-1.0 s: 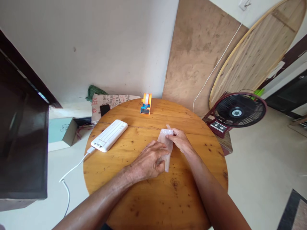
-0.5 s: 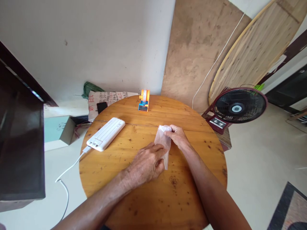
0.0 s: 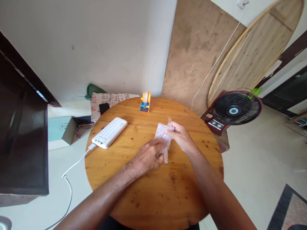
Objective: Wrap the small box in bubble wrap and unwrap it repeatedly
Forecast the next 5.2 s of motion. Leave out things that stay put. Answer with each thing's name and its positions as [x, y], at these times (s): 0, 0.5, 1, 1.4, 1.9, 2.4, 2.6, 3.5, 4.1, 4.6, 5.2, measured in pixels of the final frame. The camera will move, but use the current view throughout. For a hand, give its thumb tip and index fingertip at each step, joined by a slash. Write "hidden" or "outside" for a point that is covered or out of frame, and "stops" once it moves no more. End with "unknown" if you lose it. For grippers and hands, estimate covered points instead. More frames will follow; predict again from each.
bubble wrap sheet: [163, 139] [164, 142] [163, 150] [161, 155] [159, 155] [159, 157] [163, 151] [160, 151] [159, 155] [160, 157] [158, 155]
left hand: [160, 154]/[168, 148] [161, 153]/[164, 146] [160, 152]/[160, 136] [158, 154]/[159, 149] [152, 163]/[163, 144] [157, 160]/[167, 144] [162, 155]/[164, 146] [163, 152]/[166, 144] [163, 153]/[167, 145] [164, 154]/[166, 147] [162, 147]/[162, 145]
right hand: [165, 131]/[168, 131] [166, 138]/[169, 138] [167, 150]/[166, 151] [164, 156]/[162, 158] [165, 162]/[159, 161] [167, 162]/[160, 160] [166, 152]/[165, 150] [161, 154]/[161, 142] [167, 146]/[164, 142] [169, 145]/[165, 145] [166, 149]/[161, 147]

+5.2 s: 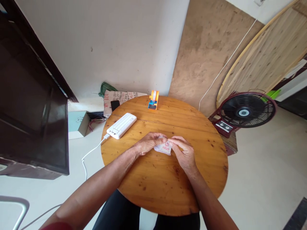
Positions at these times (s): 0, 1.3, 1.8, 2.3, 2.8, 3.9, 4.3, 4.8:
left hand: [168, 140]/[168, 140] [167, 137]/[169, 135] [167, 140]/[168, 139] [168, 141]/[168, 141] [167, 140]/[168, 140] [162, 135]/[161, 133] [161, 135]/[161, 133] [165, 139]/[162, 135]
right hand: [172, 143]/[167, 140] [166, 149]/[169, 135] [166, 150]/[166, 137] [170, 140]/[167, 139] [167, 148]/[164, 142] [180, 138]/[178, 138] stops

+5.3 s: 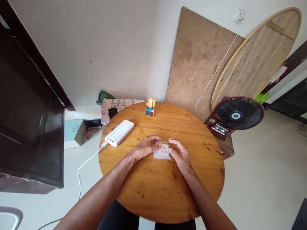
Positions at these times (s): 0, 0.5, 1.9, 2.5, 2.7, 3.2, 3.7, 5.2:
right hand: [170, 148]/[169, 142] [169, 143]/[168, 137] [173, 153]/[169, 147] [168, 150]/[165, 143] [168, 145]/[164, 145] [166, 150]/[162, 148] [172, 151]/[167, 147] [176, 144]/[172, 142]

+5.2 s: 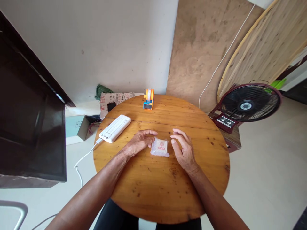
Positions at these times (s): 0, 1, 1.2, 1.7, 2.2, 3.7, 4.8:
right hand: [174, 140]/[171, 138] [165, 152]/[163, 138] [164, 152]/[164, 138] [164, 152]/[163, 139] [165, 149]/[164, 142] [169, 146]/[167, 144] [166, 148]/[164, 139]

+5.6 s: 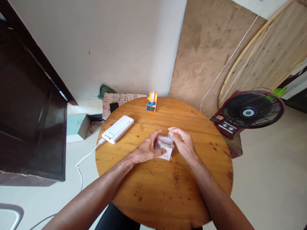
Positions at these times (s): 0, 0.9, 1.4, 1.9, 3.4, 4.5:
left hand: [167, 152]/[164, 131] [165, 142]/[164, 145] [166, 144]/[169, 146] [166, 143]/[167, 135] [160, 148]/[161, 136] [157, 166]/[163, 158]
right hand: [171, 132]/[169, 135] [177, 128]/[176, 130] [181, 126]/[180, 128] [174, 133]/[175, 129] [183, 148]/[184, 136] [184, 147]/[186, 136]

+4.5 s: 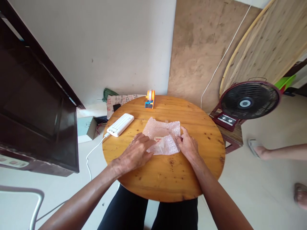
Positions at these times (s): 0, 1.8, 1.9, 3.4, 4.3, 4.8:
bubble wrap sheet: [162, 137] [150, 141] [151, 147] [153, 147] [154, 142] [157, 148]
small white box with red logo: hidden hidden hidden [162, 141] [197, 141] [197, 141]
right hand: [179, 137]/[181, 127] [154, 146]/[148, 151] [153, 135]/[150, 138] [165, 147]/[163, 138] [147, 162]/[144, 150] [165, 138]/[167, 130]

